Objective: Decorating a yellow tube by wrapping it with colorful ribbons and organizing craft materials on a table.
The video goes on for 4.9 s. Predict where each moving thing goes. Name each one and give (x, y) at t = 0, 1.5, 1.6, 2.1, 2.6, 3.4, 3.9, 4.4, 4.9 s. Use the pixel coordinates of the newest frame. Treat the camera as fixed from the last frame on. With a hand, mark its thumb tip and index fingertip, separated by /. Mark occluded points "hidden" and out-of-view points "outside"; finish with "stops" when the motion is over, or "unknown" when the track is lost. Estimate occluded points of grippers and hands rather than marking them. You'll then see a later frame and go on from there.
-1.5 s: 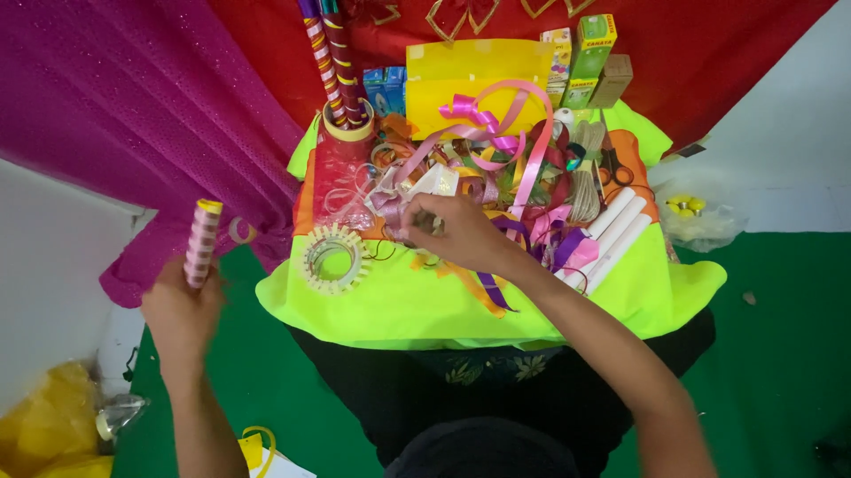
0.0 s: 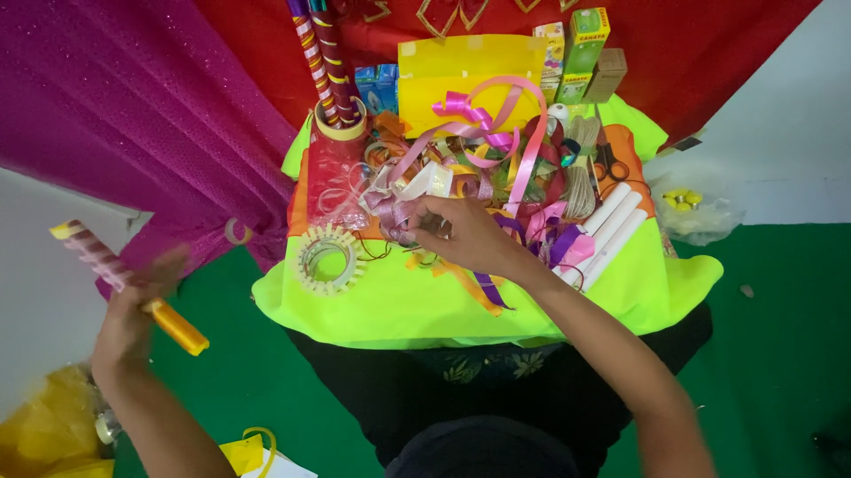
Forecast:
yellow tube wrapped in pink ribbon: (128, 285) (340, 160) (340, 159) (315, 167) (234, 179) (262, 194) (370, 246) (443, 312) (467, 326)
thin dark red cord: (384, 246) (606, 104) (606, 104) (616, 132) (544, 163) (543, 186) (635, 293) (617, 311) (607, 309)
left hand: (154, 296)/(179, 255) (378, 174)/(374, 171) (377, 173)/(372, 170) (351, 182)/(338, 188) (273, 191)/(262, 191) (304, 203)/(292, 197) (379, 240)/(385, 221) (437, 289)/(461, 280) (458, 302)/(480, 291)
right hand: (415, 239)/(417, 233) outside outside outside (822, 141)/(825, 123) outside outside (525, 332)/(523, 313) (518, 333)/(515, 322)

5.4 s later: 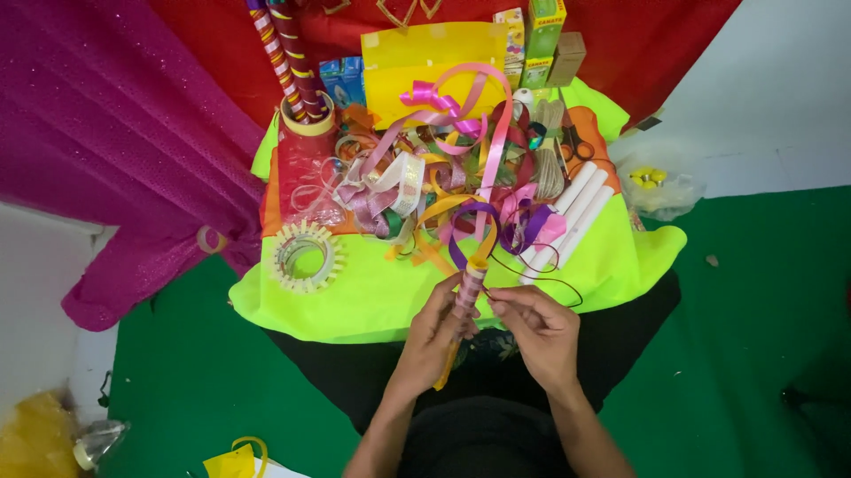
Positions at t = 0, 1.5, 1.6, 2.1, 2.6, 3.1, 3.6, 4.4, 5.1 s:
yellow tube wrapped in pink ribbon: (461, 311) (457, 329) (457, 329) (452, 347) (438, 355) (421, 361) (426, 375) (421, 376) (454, 350)
thin dark red cord: (572, 288) (570, 286) (570, 286) (575, 286) (579, 288) (577, 291) (552, 295) (524, 301) (510, 290)
left hand: (462, 308)/(470, 276) (482, 325)/(478, 312) (482, 322)/(477, 309) (458, 300)/(476, 316) (414, 288)/(449, 308) (394, 287)/(446, 286) (396, 309)/(443, 328) (408, 327)/(444, 333) (489, 337)/(488, 335)
right hand: (495, 309)/(493, 294) (489, 328)/(487, 310) (487, 328)/(485, 311) (486, 321)/(478, 303) (479, 312)/(473, 302) (469, 296)/(464, 288) (408, 330)/(397, 308) (517, 353)/(505, 336) (488, 356)/(490, 333)

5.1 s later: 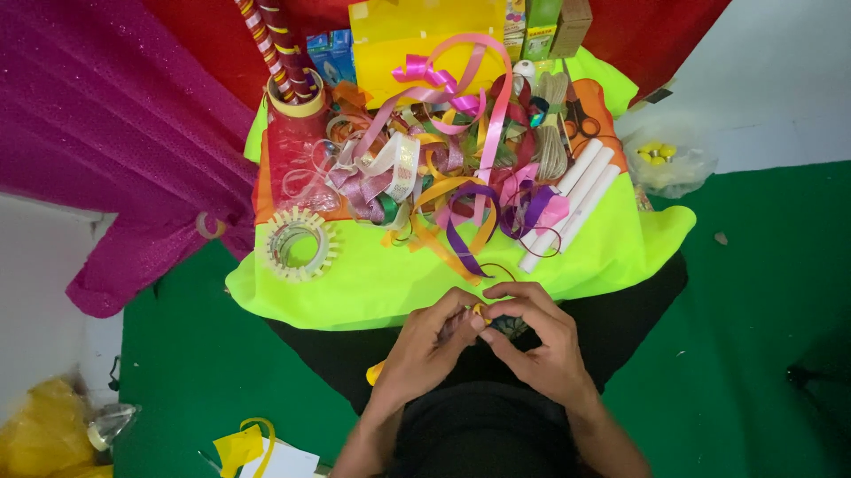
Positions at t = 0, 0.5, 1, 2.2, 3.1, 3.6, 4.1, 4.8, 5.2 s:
yellow tube wrapped in pink ribbon: (447, 332) (449, 332) (417, 347) (460, 325) (413, 338) (444, 318) (439, 344) (447, 336) (458, 316)
left hand: (482, 319)/(482, 317) (481, 332)/(483, 315) (482, 345)/(479, 321) (485, 338)/(481, 298) (482, 321)/(475, 292) (480, 316)/(478, 294) (460, 294)/(471, 305) (467, 302)/(488, 298) (475, 313)/(483, 290)
right hand: (482, 338)/(484, 315) (486, 335)/(487, 322) (488, 342)/(488, 331) (489, 318)/(488, 310) (485, 306)/(486, 313) (491, 319)/(485, 291) (495, 311)/(488, 291) (487, 318)/(487, 305) (487, 319)/(490, 307)

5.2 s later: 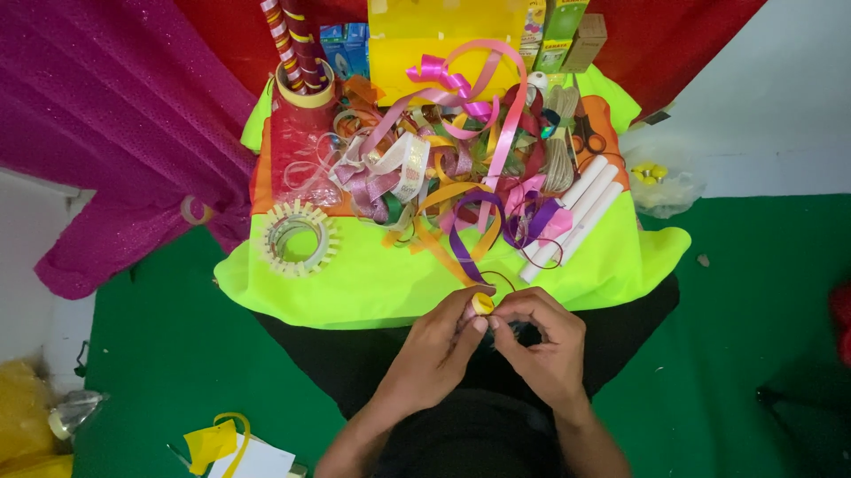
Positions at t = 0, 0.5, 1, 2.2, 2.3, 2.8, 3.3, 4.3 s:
yellow tube wrapped in pink ribbon: (464, 323) (466, 320) (425, 347) (419, 330) (419, 330) (417, 329) (399, 333) (295, 373)
thin dark red cord: (505, 278) (504, 279) (500, 277) (494, 274) (494, 274) (495, 274) (491, 274) (466, 282)
left hand: (483, 321)/(489, 297) (488, 322)/(487, 300) (488, 326)/(483, 304) (492, 323)/(479, 290) (491, 319)/(480, 291) (491, 315)/(477, 293) (476, 322)/(463, 305) (356, 332)/(344, 331)
right hand: (490, 327)/(495, 315) (490, 328)/(495, 320) (502, 326)/(501, 307) (492, 308)/(496, 308) (491, 309)/(496, 308) (491, 308)/(496, 311) (481, 316)/(483, 312) (313, 270)/(304, 259)

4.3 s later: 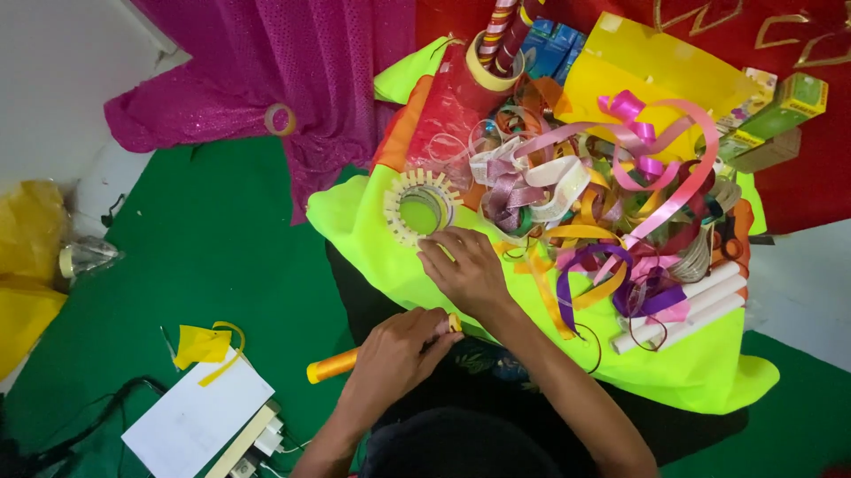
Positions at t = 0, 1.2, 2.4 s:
yellow tube wrapped in pink ribbon: (383, 349) (378, 352) (455, 353)
small piece of masking tape: (420, 242) (424, 242) (571, 420)
left hand: (456, 338)/(444, 330) (452, 339)/(437, 334) (539, 414)/(502, 403)
right hand: (426, 254)/(425, 240) (435, 243)/(432, 232) (592, 412)/(580, 407)

